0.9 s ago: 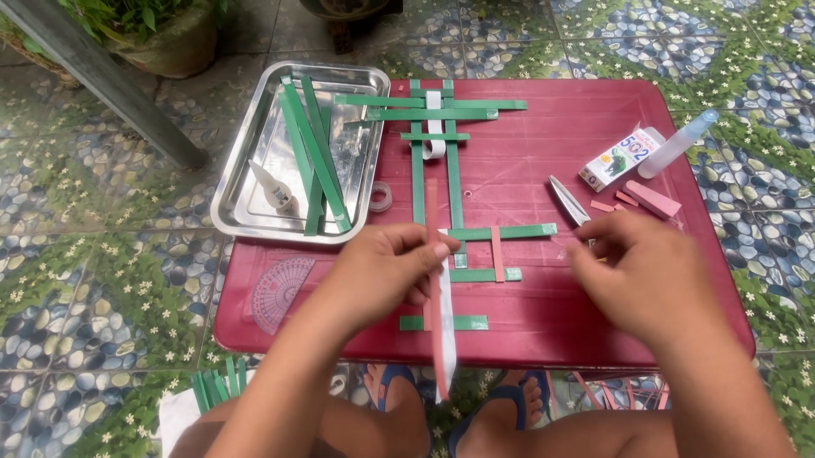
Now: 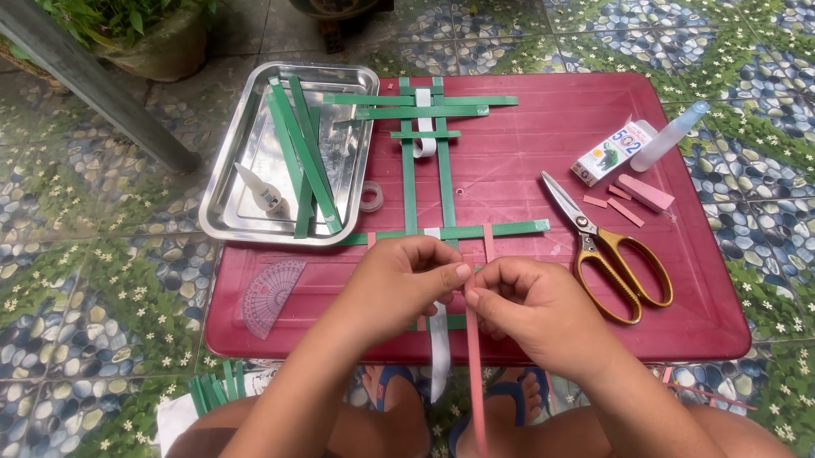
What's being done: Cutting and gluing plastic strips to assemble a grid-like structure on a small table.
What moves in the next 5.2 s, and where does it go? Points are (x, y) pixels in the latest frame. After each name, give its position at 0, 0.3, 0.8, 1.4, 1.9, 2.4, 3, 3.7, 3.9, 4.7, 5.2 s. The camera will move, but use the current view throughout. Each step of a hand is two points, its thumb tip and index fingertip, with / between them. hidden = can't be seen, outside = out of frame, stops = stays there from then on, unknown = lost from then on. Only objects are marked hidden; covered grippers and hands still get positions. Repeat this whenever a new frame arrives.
yellow-handled scissors: (591, 234) (590, 235) (603, 231) (504, 280) (509, 283) (503, 285) (538, 263) (648, 245) (645, 245) (603, 236) (577, 236)
long pink plastic strip: (475, 356) (463, 339) (407, 321) (431, 209) (465, 236) (459, 237) hidden hidden hidden (379, 304) (408, 300)
left hand: (467, 268)/(461, 276) (461, 255)/(451, 269) (452, 240)/(443, 257) (440, 226)/(440, 240) (455, 244)/(456, 254) (446, 246)/(447, 258) (498, 217)/(495, 229) (587, 206)/(585, 210) (589, 207)/(586, 212) (426, 238)/(432, 223) (422, 230)/(420, 209)
right hand: (470, 293)/(463, 301) (590, 252)/(599, 246) (621, 261)/(627, 272) (499, 316)/(521, 311) (497, 311)/(527, 319) (508, 318)/(531, 324) (538, 293)/(571, 312) (611, 261)/(641, 302) (610, 261)/(637, 306) (612, 266)/(631, 276) (527, 258)/(516, 247)

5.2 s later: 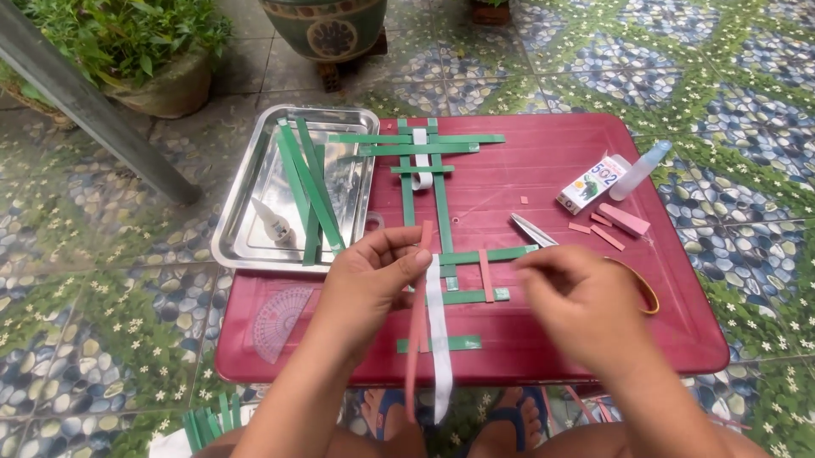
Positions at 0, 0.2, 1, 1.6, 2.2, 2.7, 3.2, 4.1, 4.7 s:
long pink plastic strip: (416, 321) (444, 332) (495, 362) (478, 379) (476, 380) (462, 379) stops
left hand: (428, 256)/(425, 237) (443, 263)/(435, 247) (454, 296)/(451, 284) (465, 336)/(440, 294) (466, 336)/(443, 291) (460, 328)/(441, 294) (449, 336)/(437, 287) (442, 343)/(438, 290) (442, 341)/(437, 290)
right hand: (523, 279)/(512, 270) (451, 330)/(449, 334) (476, 342)/(484, 362) (462, 346)/(474, 380) (502, 390)/(494, 374) (474, 402)/(456, 349) (474, 393)/(448, 342) (471, 390)/(448, 352) (469, 391)/(447, 353)

